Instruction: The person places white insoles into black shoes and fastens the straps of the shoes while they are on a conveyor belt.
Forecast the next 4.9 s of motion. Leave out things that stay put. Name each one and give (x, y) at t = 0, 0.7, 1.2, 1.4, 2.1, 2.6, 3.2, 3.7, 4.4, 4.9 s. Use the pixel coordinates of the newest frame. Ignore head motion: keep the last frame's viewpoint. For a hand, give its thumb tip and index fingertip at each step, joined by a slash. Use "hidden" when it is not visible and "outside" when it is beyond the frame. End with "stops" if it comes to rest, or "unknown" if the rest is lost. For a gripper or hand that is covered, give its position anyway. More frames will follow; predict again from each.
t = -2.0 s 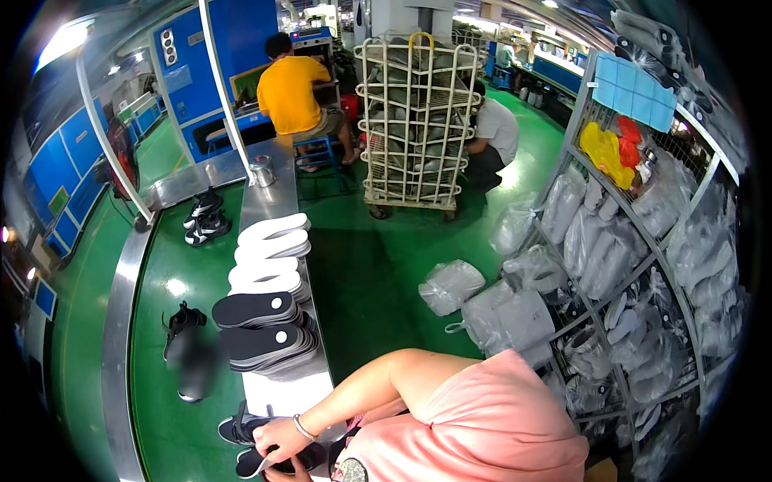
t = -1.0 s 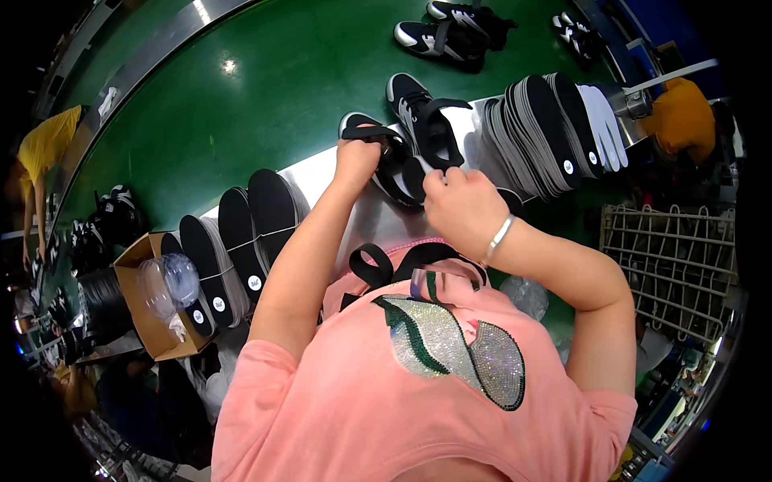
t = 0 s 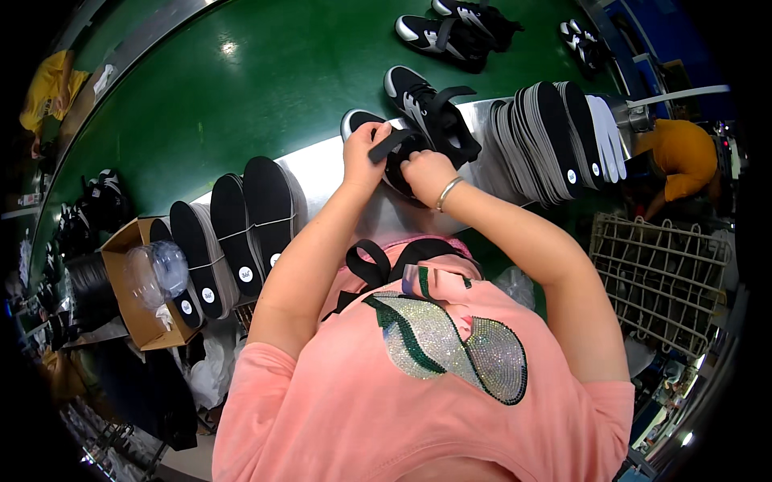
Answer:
black strap sneaker: (431, 114) (431, 114) (431, 114) (431, 114) (432, 115) (446, 136) (450, 157) (440, 150) stops
black insole with round sticker: (407, 163) (413, 175) (392, 180) (392, 180) (392, 180) hidden hidden hidden hidden hidden
black insole with round sticker: hidden hidden hidden hidden hidden (581, 113) (532, 195) (459, 166) (448, 172) (447, 170)
left hand: (386, 126)/(385, 133) (389, 122)/(385, 127) (388, 121)/(388, 128) (356, 106)/(361, 111) (121, 283)/(110, 284) (466, 160)/(467, 111) (456, 137)/(444, 125) (447, 139)/(441, 135) (439, 132)/(433, 130) (441, 132)/(434, 129)
right hand: (412, 177)/(413, 175) (435, 196)/(433, 190) (401, 146)/(400, 157) (425, 150)/(425, 161) (455, 157)/(464, 155) (578, 125)/(590, 123) (527, 185)/(524, 195) (462, 189)/(467, 173) (452, 185)/(451, 180) (463, 191)/(461, 189)

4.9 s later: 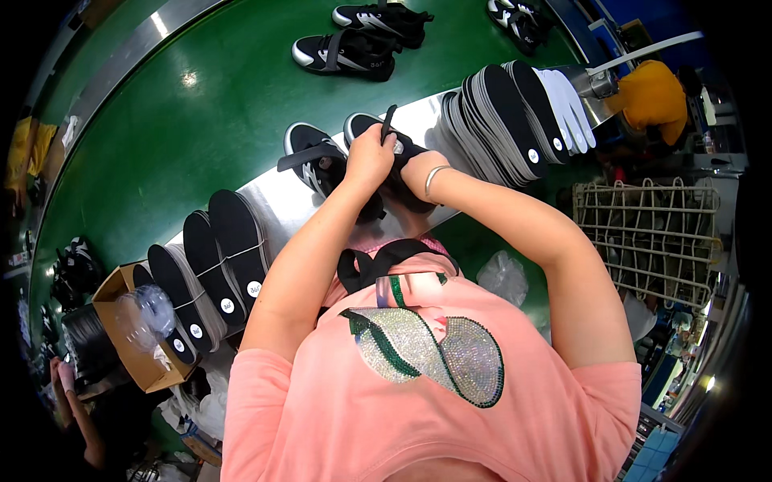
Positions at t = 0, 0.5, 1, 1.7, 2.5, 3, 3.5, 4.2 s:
black strap sneaker: (318, 163) (318, 163) (318, 163) (318, 163) (295, 159) (169, 138) (163, 164) (163, 164)
black strap sneaker: (393, 159) (395, 163) (395, 165) (386, 162) (343, 157) (220, 110) stops
black strap sneaker: (344, 55) (344, 55) (344, 55) (344, 55) (344, 55) (314, 62) (323, 56) (385, 172)
black strap sneaker: (380, 23) (380, 23) (380, 23) (380, 23) (380, 23) (380, 23) (364, 21) (445, 143)
black insole with round sticker: (405, 172) (415, 194) (415, 194) hidden hidden hidden hidden hidden
left hand: (392, 136)/(386, 133) (395, 135)/(389, 136) (396, 137)/(391, 135) (288, 186)/(290, 175) (344, 182)/(323, 146) (218, 130)/(192, 116) (309, 159)/(306, 151) (338, 183)/(331, 159)
right hand: (425, 190)/(423, 188) (405, 174)/(403, 169) (400, 154)/(403, 164) (428, 204)/(424, 179) (362, 228)/(356, 209) (359, 80)/(352, 67) (351, 76)/(356, 65) (434, 194)/(443, 175)

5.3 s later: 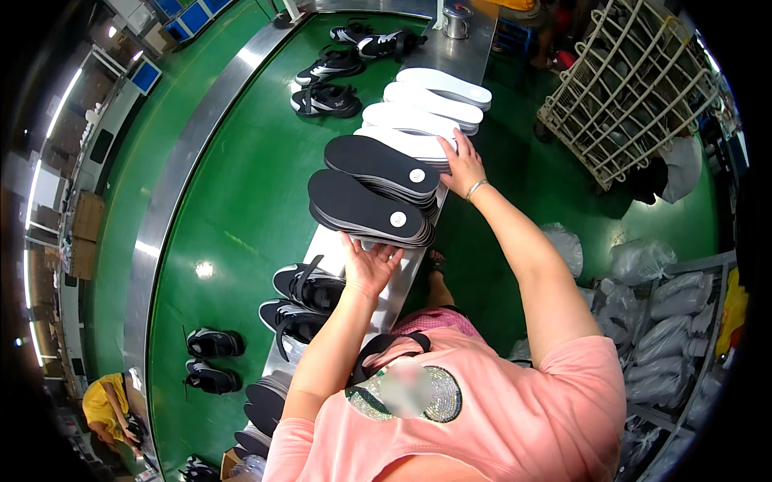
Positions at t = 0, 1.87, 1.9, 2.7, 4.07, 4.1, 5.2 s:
black strap sneaker: (296, 322) (321, 317) (322, 316) (323, 315) (289, 346) stops
black strap sneaker: (310, 287) (310, 287) (310, 287) (310, 287) (310, 287) (310, 287) (320, 309)
black insole with round sticker: hidden (332, 318) (334, 318) (339, 313) hidden hidden (299, 368)
left hand: (337, 229)/(361, 233) (298, 311)/(298, 304) (299, 312)/(299, 304) (299, 313)/(298, 305) (287, 363)/(276, 357) (292, 364)/(287, 355) (332, 312)/(295, 297)
right hand: (445, 175)/(438, 139) (354, 327)/(347, 310) (360, 326)/(353, 308) (351, 313)/(350, 308) (306, 336)/(315, 340) (306, 340)/(314, 344) (366, 182)/(370, 168)

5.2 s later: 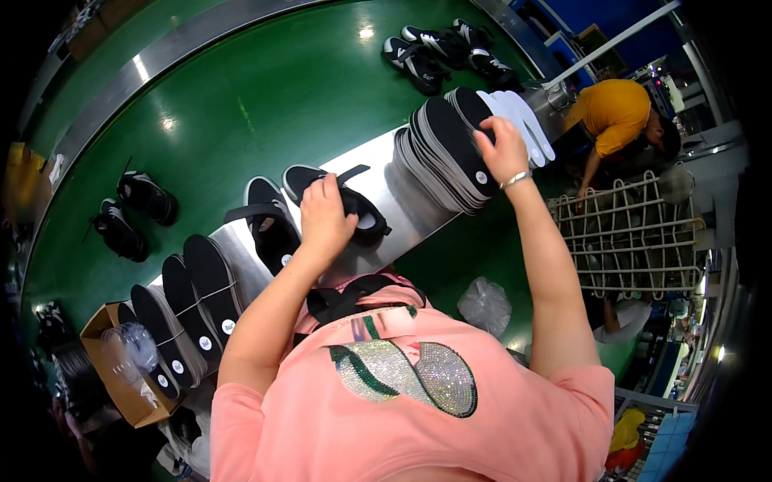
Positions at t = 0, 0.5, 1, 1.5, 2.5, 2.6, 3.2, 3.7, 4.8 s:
black strap sneaker: (340, 202) (340, 204) (342, 207) (346, 210) (357, 213) (357, 212) (357, 213) (351, 217) (319, 217)
black insole with round sticker: (473, 114) (469, 127) (351, 256) (337, 238) (352, 237) (354, 236) (336, 247) stops
left hand: (353, 213)/(333, 173) (339, 194)/(329, 184) (346, 193)/(333, 185) (345, 194)/(335, 187) (340, 190)/(333, 186) (340, 191)/(333, 186) (348, 189)/(343, 185) (340, 190)/(336, 185) (139, 301)/(128, 298)
right hand: (477, 134)/(486, 128) (491, 113)/(490, 126) (367, 235)/(374, 221) (375, 228)/(377, 226) (388, 248)/(394, 241) (387, 250)/(390, 238) (362, 207)/(366, 219) (352, 207)/(353, 217) (343, 241)/(347, 231)

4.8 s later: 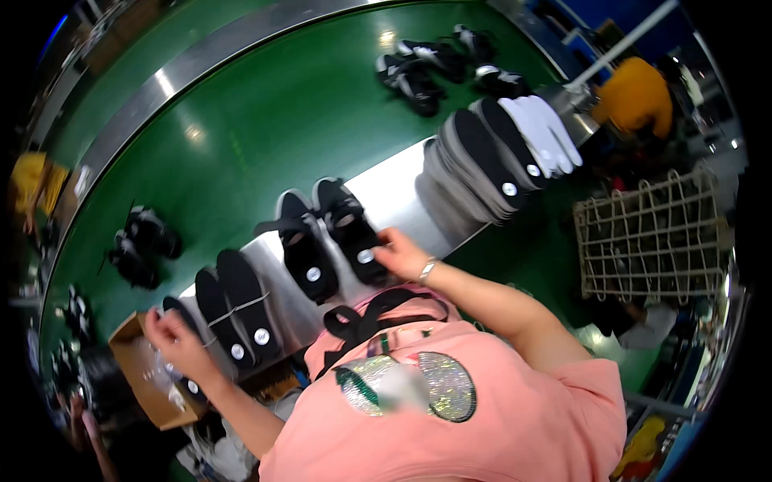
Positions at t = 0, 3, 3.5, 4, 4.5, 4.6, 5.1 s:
black strap sneaker: (350, 229) (231, 159) stops
black strap sneaker: (408, 84) (408, 84) (408, 84) (408, 84) (408, 84) (382, 92) (405, 81)
black strap sneaker: (433, 59) (433, 59) (433, 59) (433, 59) (433, 59) (433, 59) (406, 58)
left hand: (172, 313)/(161, 309) (143, 339)/(143, 347) (146, 334)/(146, 342) (121, 244)/(118, 251) (338, 219)/(319, 204) (343, 231)/(327, 212) unknown

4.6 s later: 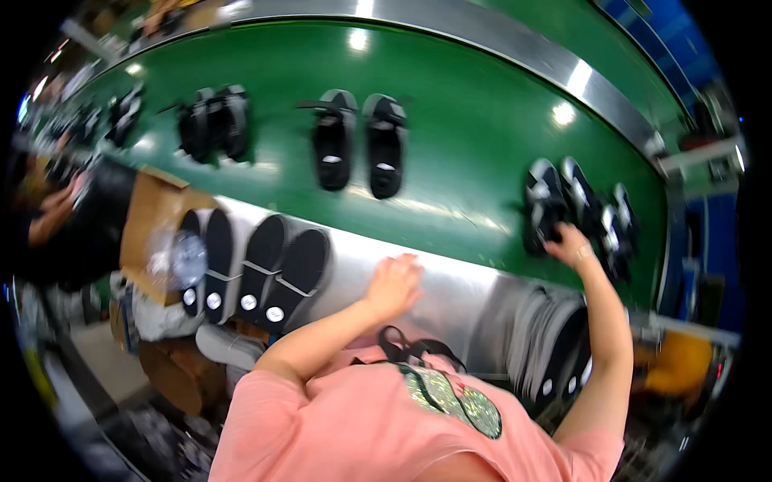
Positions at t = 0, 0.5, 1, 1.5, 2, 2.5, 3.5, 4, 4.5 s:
black strap sneaker: (544, 205) (560, 200) (455, 248) (431, 272) (435, 307) (430, 295) stops
black strap sneaker: (579, 195) (579, 185) (497, 235) (468, 310) stops
black insole with round sticker: hidden hidden hidden hidden (568, 326) (569, 319) (457, 316) (458, 321) (450, 321)
right hand: (549, 244)/(557, 233) (576, 240)/(584, 228) (506, 280)/(524, 263) (447, 358)/(461, 342) (545, 343)/(567, 337) (549, 338)/(568, 331) (453, 319)/(460, 310) (459, 323)/(462, 320) (448, 328)/(442, 318)

